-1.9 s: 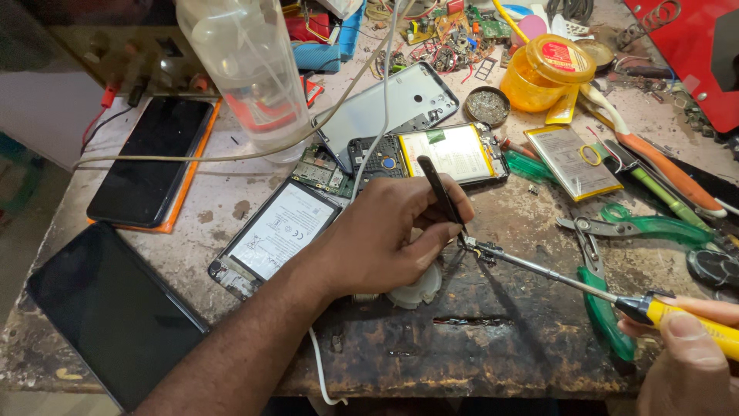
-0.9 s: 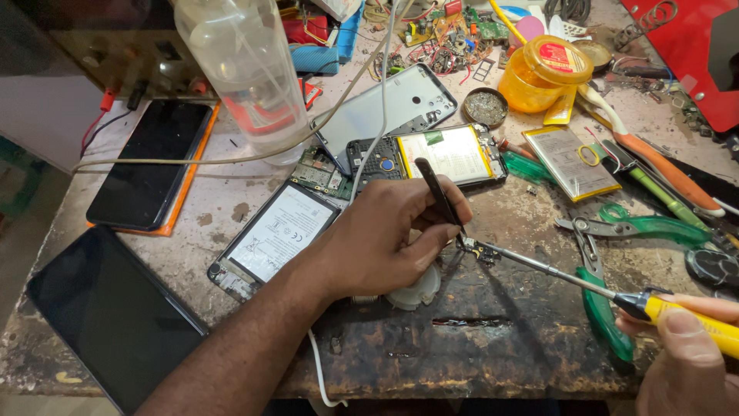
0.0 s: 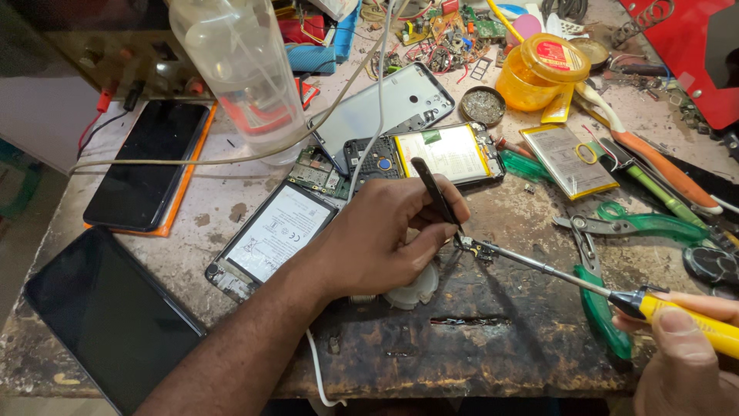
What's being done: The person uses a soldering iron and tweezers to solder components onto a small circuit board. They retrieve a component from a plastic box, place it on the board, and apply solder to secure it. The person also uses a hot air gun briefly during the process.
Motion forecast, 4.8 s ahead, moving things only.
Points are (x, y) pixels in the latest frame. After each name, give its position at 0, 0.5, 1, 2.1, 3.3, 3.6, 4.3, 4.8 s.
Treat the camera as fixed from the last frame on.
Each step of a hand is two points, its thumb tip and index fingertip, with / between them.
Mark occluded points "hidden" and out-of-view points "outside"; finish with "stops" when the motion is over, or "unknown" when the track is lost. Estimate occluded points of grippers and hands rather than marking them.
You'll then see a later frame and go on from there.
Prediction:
yellow soldering iron: (641, 305) (640, 306) (639, 305) (618, 285) (625, 279) (625, 279) (564, 193) (545, 169)
black tweezers: (438, 196) (438, 196) (437, 196) (433, 185) (434, 180) (435, 180) (420, 161) (424, 161)
left hand: (442, 232)/(461, 217) (443, 231)/(462, 216) (442, 232)/(459, 216) (440, 219)/(457, 206) (442, 216)/(455, 201) (443, 216)/(457, 202) (435, 199)/(442, 181) (436, 200)/(443, 180)
right hand: (676, 313)/(673, 313) (673, 314)/(673, 315) (670, 309)/(667, 313) (644, 284)/(656, 286) (652, 278)/(664, 283) (654, 281)/(665, 283) (493, 264)/(546, 216) (492, 242)/(522, 183)

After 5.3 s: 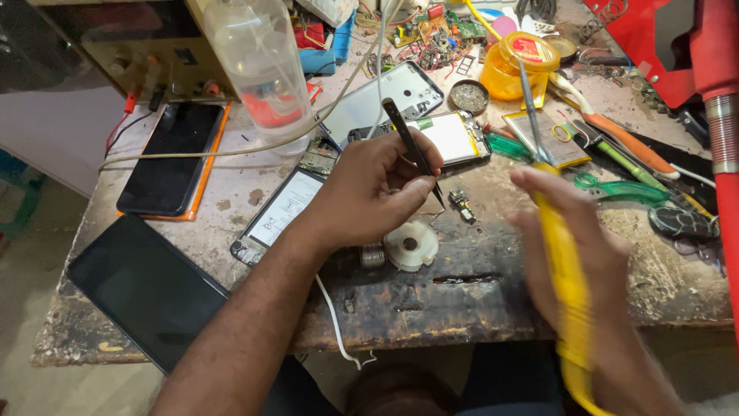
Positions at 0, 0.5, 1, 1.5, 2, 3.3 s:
yellow soldering iron: (546, 176) (631, 233) (649, 239) (730, 242) (731, 240) (653, 217)
black tweezers: (413, 148) (399, 137) (380, 225) (495, 132) (489, 130) (430, 61)
small solder wire spool: (372, 255) (372, 255) (369, 253) (441, 219) (507, 187) (507, 187)
left hand: (428, 185)/(433, 169) (409, 172)/(413, 158) (390, 264)/(366, 214) (497, 164)/(494, 157) (475, 178)/(483, 140) (443, 116)/(455, 104)
right hand: (520, 213)/(541, 174) (673, 275)/(657, 247) (690, 259)/(678, 256) outside/(709, 261) outside/(719, 267) (692, 225)/(683, 235)

